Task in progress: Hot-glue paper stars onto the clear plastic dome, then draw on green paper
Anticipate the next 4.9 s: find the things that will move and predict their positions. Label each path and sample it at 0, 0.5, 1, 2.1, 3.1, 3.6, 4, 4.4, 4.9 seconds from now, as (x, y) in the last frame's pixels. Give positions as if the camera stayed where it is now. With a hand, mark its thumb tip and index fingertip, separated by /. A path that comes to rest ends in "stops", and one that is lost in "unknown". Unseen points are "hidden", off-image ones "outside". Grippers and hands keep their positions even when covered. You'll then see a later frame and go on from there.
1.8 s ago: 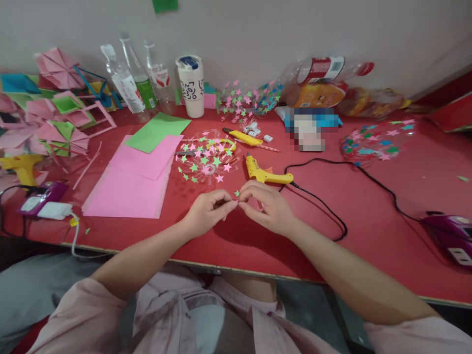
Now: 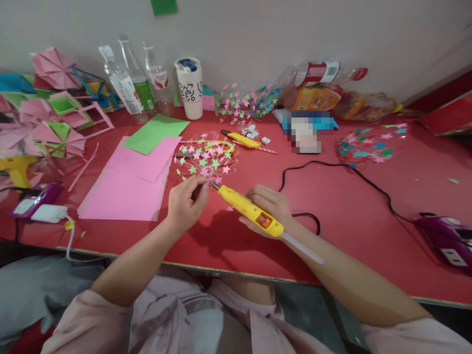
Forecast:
yellow hot glue gun: (251, 210) (251, 210) (250, 210) (271, 177) stops
pink paper star: (210, 182) (211, 183) (211, 182) (203, 179) (216, 195) hidden hidden hidden hidden
left hand: (206, 184)/(209, 189) (207, 185)/(208, 191) (207, 185)/(209, 192) (199, 182)/(203, 187) (212, 196)/(208, 201) (202, 187)/(203, 181) (203, 187)/(206, 183) (202, 188)/(207, 186) (206, 188)/(208, 188)
right hand: (237, 219)/(245, 211) (235, 217)/(249, 213) (236, 214)/(250, 213) (266, 178)/(261, 174) (220, 194)/(220, 198) (221, 187)/(224, 192) (214, 186)/(215, 189) stops

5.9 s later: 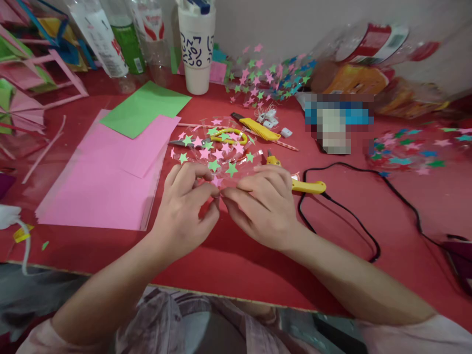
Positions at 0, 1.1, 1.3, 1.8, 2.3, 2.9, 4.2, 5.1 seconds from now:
clear plastic dome with pink and green stars: (215, 156) (214, 157) (214, 157) (214, 157) (214, 157) (214, 157) (219, 166) (219, 169)
left hand: (212, 195)/(217, 197) (217, 188)/(216, 193) (219, 189)/(216, 194) (215, 188)/(218, 194) (215, 188)/(216, 195) (214, 196)/(221, 196) (198, 175)/(201, 166) (242, 253)/(239, 257)
right hand: (228, 194)/(222, 195) (232, 196)/(225, 196) (232, 196)/(224, 196) (232, 196)/(223, 194) (232, 196)/(224, 193) (230, 195)/(226, 195) (237, 190)/(234, 189) (256, 211)/(256, 207)

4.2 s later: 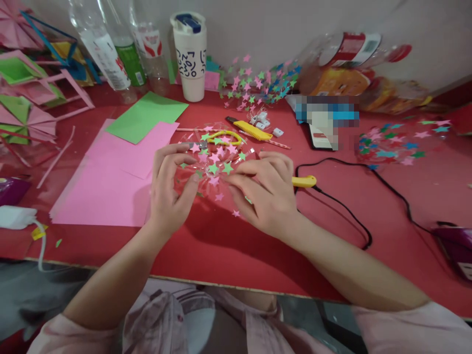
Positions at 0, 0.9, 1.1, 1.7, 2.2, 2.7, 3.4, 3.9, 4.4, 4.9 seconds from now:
yellow hot glue gun: (298, 181) (298, 181) (298, 181) (298, 181) (298, 181) (298, 181) (273, 176) (306, 159) (269, 241) (268, 238)
pink paper star: hidden hidden hidden hidden (249, 222) (246, 227) (223, 212) (201, 179) (213, 185) (214, 188)
left hand: (195, 172)/(197, 163) (238, 241)/(235, 245) (241, 239)/(236, 244) (240, 235)/(236, 240) (244, 231)/(241, 224) (238, 225)/(238, 230) (216, 212)/(219, 219) (194, 185)/(198, 189) (207, 192)/(210, 195) (210, 193)/(211, 200)
right hand: (230, 183)/(227, 183) (252, 205)/(253, 202) (249, 211)/(250, 211) (247, 210)/(251, 215) (257, 219)/(256, 226) (254, 225)/(253, 232) (295, 182)/(285, 169) (289, 172)/(295, 162) (243, 238)/(252, 223) (243, 238)/(258, 229)

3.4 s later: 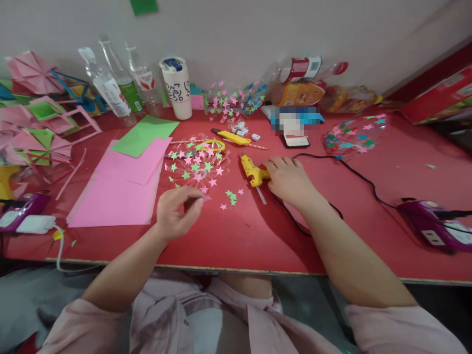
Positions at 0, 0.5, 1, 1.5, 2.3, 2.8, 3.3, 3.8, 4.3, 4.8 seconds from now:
yellow hot glue gun: (253, 172) (268, 153) (240, 212) (241, 211) (242, 211) (242, 212) (258, 194) (243, 211) (265, 190) (255, 169)
pink paper star: (206, 198) (188, 175) (197, 178) (197, 180) (197, 181) (198, 181) (198, 179) stops
left hand: (200, 198)/(203, 204) (182, 179)/(186, 183) (193, 183)/(195, 186) (194, 184)/(196, 189) (194, 185)/(196, 190) (194, 185)/(197, 191) (192, 187)/(197, 190) (193, 184)/(195, 187) (189, 182)/(191, 186) (189, 181)/(189, 186)
right hand: (272, 175)/(263, 166) (260, 165)/(263, 157) (224, 218)/(231, 206) (224, 218)/(237, 211) (225, 215)/(240, 213) (225, 216)/(241, 213) (239, 198)/(248, 197) (225, 219)/(231, 211) (245, 190)/(250, 189) (266, 163)/(258, 156)

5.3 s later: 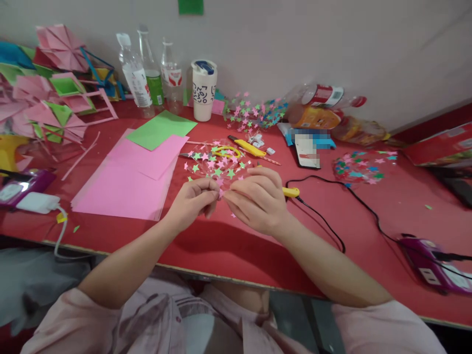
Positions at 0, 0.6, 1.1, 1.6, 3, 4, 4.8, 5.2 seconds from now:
left hand: (217, 194)/(216, 198) (207, 193)/(210, 187) (206, 190)/(212, 192) (207, 194)/(215, 194) (211, 190)/(216, 196) (212, 191)/(215, 195) (213, 192)/(217, 192) (210, 188)/(215, 193)

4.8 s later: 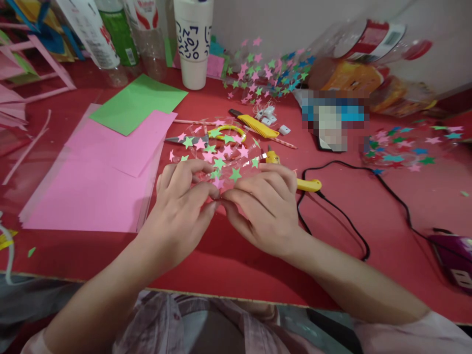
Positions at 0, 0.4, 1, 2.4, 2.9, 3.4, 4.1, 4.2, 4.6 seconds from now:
clear plastic dome with pink and green stars: (215, 159) (216, 159) (215, 159) (215, 165) (216, 162) (218, 151) (217, 146) stops
left hand: (211, 198)/(217, 198) (206, 193)/(213, 199) (208, 196)/(215, 198) (175, 149)/(165, 128) (192, 136)/(188, 131) (199, 124)/(194, 127) (188, 120)/(186, 123) unknown
right hand: (226, 197)/(225, 197) (225, 196)/(222, 199) (227, 196)/(226, 201) (262, 145)/(255, 123) (251, 155)/(245, 140) (241, 166)/(239, 143) (261, 164)/(259, 141) (275, 160)/(271, 147) (248, 201)/(250, 203)

